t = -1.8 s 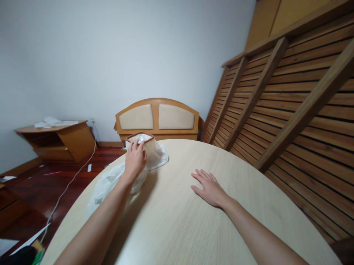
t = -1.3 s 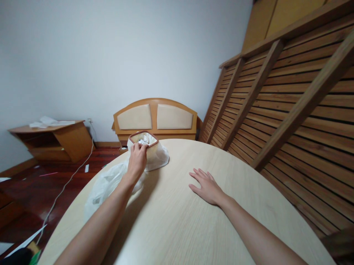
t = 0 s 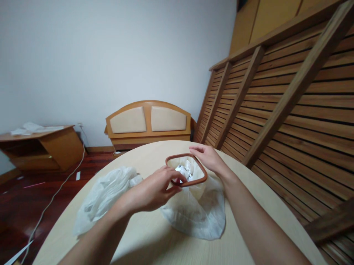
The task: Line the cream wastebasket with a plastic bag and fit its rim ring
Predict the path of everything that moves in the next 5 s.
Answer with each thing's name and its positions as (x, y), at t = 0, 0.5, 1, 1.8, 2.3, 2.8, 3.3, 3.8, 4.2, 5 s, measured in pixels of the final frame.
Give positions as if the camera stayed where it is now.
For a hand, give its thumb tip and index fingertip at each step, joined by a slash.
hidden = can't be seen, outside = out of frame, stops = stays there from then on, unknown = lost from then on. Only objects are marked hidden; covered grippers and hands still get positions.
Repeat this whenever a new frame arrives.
cream wastebasket: (189, 189) (189, 192) (187, 196) (188, 200) (188, 200) (185, 194) (183, 195) (184, 197) (186, 201) (187, 199)
brown rim ring: (186, 170) (188, 173) (187, 177) (187, 178) (186, 178) (185, 173) (183, 175) (183, 176) (186, 179) (186, 177)
white plastic liner bag with crumpled paper: (192, 202) (192, 204) (191, 209) (192, 211) (192, 211) (190, 202) (187, 204) (187, 206) stops
left hand: (183, 189)/(188, 186) (174, 160)/(174, 156) (170, 162)/(173, 162) (172, 161)/(174, 162) (171, 162)/(173, 162) (166, 162)/(170, 161) (172, 159)/(170, 163) (173, 160)/(174, 159) (173, 162)/(171, 166) (169, 162)/(169, 165)
right hand: (191, 149)/(187, 149) (192, 157)/(188, 156) (191, 160)/(186, 159) (193, 161)/(187, 160) (192, 159)/(188, 159) (193, 164)/(194, 168) (191, 163)/(188, 164) (197, 162)/(196, 167) (196, 164)/(195, 167) (194, 161)/(193, 163)

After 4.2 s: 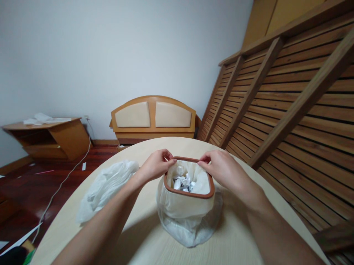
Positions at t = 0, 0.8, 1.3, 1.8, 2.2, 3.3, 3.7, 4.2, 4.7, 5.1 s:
cream wastebasket: (188, 199) (189, 197) (187, 194) (185, 191) (185, 192) (186, 195) stops
brown rim ring: (189, 177) (189, 175) (188, 171) (187, 169) (187, 168) (189, 167) (188, 167) (188, 168) (189, 168) (200, 157)
white plastic liner bag with crumpled paper: (189, 208) (188, 205) (187, 202) (185, 198) (185, 198) (186, 201) stops
left hand: (176, 159)/(173, 162) (172, 158)/(171, 161) (169, 157)/(168, 161) (167, 157)/(166, 160) (167, 156)/(166, 160) (189, 195)/(183, 149) (188, 191)/(185, 152) (188, 189)/(187, 154) (189, 191)/(190, 153) (190, 193)/(186, 143)
right hand: (200, 161)/(199, 165) (198, 158)/(197, 161) (199, 156)/(200, 161) (202, 161)/(201, 165) (202, 160)/(200, 162) (201, 158)/(197, 160) (191, 170)/(190, 146) (190, 190)/(186, 148) (190, 192)/(185, 148) (200, 176)/(200, 140)

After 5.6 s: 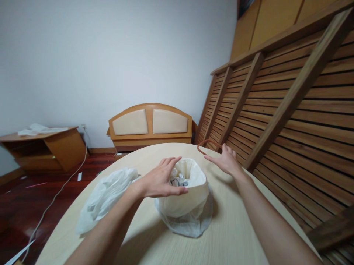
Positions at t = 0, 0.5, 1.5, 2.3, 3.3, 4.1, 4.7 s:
cream wastebasket: (184, 196) (184, 197) (184, 196) (184, 183) (184, 171) (182, 170) (181, 175)
brown rim ring: (211, 149) (218, 167) (221, 162) (222, 165) stops
white plastic liner bag with crumpled paper: (184, 202) (184, 202) (184, 201) (186, 189) (182, 176) (183, 174) (182, 167)
left hand: (187, 192)/(183, 158) (186, 192)/(183, 160) (185, 193)/(184, 159) (182, 180)/(176, 153) (179, 169)/(177, 160) (176, 166)/(173, 165) (180, 171)/(180, 166)
right hand: (204, 155)/(223, 143) (210, 168)/(230, 161) (209, 156)/(213, 154) (195, 157)/(191, 154) (189, 203)/(185, 207) (186, 199)/(185, 203) (187, 167)/(185, 168)

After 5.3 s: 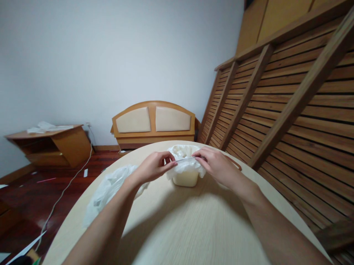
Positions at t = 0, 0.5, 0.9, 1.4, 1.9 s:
white plastic liner bag with crumpled paper: (185, 161) (183, 163) (183, 163) (182, 168) (184, 165)
left hand: (177, 164)/(174, 166) (163, 165)/(163, 168) (160, 158)/(161, 161) (172, 153)/(173, 153) (178, 163)/(183, 166)
right hand: (195, 158)/(191, 158) (195, 163)/(192, 165) (194, 163)/(195, 167) (190, 171)/(190, 175) (190, 164)/(182, 155)

